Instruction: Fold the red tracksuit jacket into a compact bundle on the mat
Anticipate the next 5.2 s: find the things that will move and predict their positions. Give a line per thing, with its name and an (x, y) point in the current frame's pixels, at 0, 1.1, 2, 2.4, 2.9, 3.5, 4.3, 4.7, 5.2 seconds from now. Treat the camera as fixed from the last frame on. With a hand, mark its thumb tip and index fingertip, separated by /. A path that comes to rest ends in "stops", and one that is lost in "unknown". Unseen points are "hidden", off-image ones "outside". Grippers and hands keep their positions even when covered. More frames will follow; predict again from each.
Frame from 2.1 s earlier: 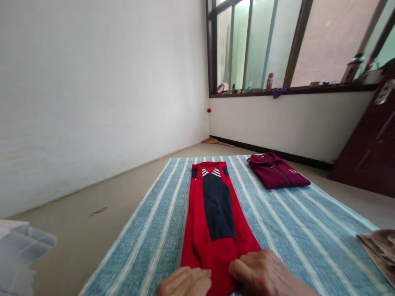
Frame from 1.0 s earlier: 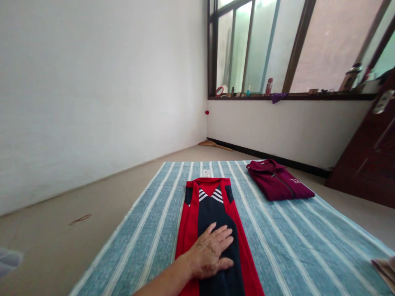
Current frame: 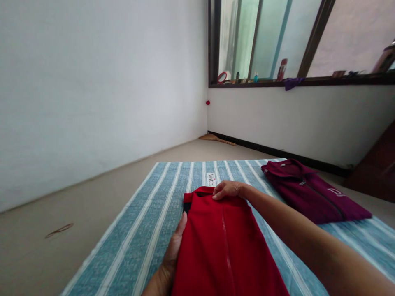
red tracksuit jacket: (222, 245) (225, 241) (224, 231) (222, 231) (213, 224) (220, 230) stops
right hand: (213, 200)/(215, 200) (248, 218)/(250, 221) (251, 220)/(246, 205) (243, 224)/(240, 208) (216, 266)/(214, 254) (242, 228)/(236, 221) (241, 194)/(237, 197) (237, 195)/(236, 195) (245, 192)/(244, 190)

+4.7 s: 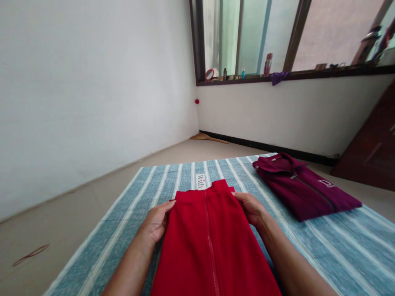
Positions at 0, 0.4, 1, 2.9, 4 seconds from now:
red tracksuit jacket: (210, 242) (211, 243) (212, 243) (212, 257) (212, 257)
left hand: (182, 206)/(184, 201) (177, 203)/(174, 203) (178, 200)/(176, 205) (187, 265)/(187, 237) (216, 239)/(195, 215)
right hand: (227, 198)/(227, 198) (236, 194)/(235, 191) (236, 192)/(235, 198) (190, 249)/(191, 217) unknown

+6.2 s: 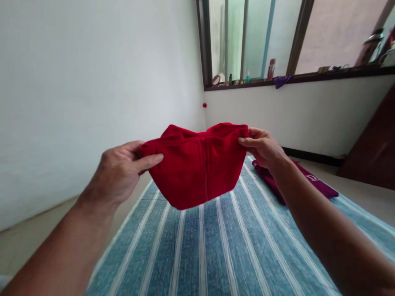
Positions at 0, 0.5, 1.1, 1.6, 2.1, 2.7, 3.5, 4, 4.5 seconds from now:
red tracksuit jacket: (197, 164) (221, 256) (222, 263) (221, 257) (222, 262) (223, 263) (224, 256) (221, 249) (217, 246)
right hand: (238, 142)/(237, 135) (275, 278)/(267, 277) outside/(259, 292) outside (272, 289)/outside outside outside outside (254, 265)/(242, 250)

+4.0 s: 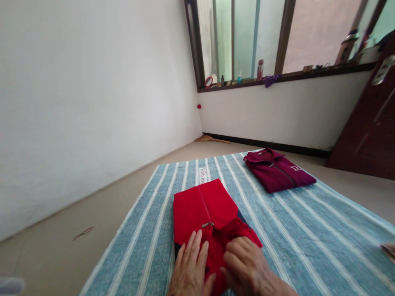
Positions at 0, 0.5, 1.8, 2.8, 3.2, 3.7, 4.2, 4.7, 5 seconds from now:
left hand: (202, 271)/(209, 243) (195, 283)/(207, 246) (210, 252)/(216, 226) (179, 232)/(174, 229) (178, 226)/(173, 226) (185, 231)/(184, 235) (187, 232)/(185, 235) stops
right hand: (223, 265)/(227, 269) (240, 243)/(230, 232) (232, 242)/(223, 226) (241, 212)/(239, 211) (241, 218)/(243, 221) (239, 222)/(248, 231) stops

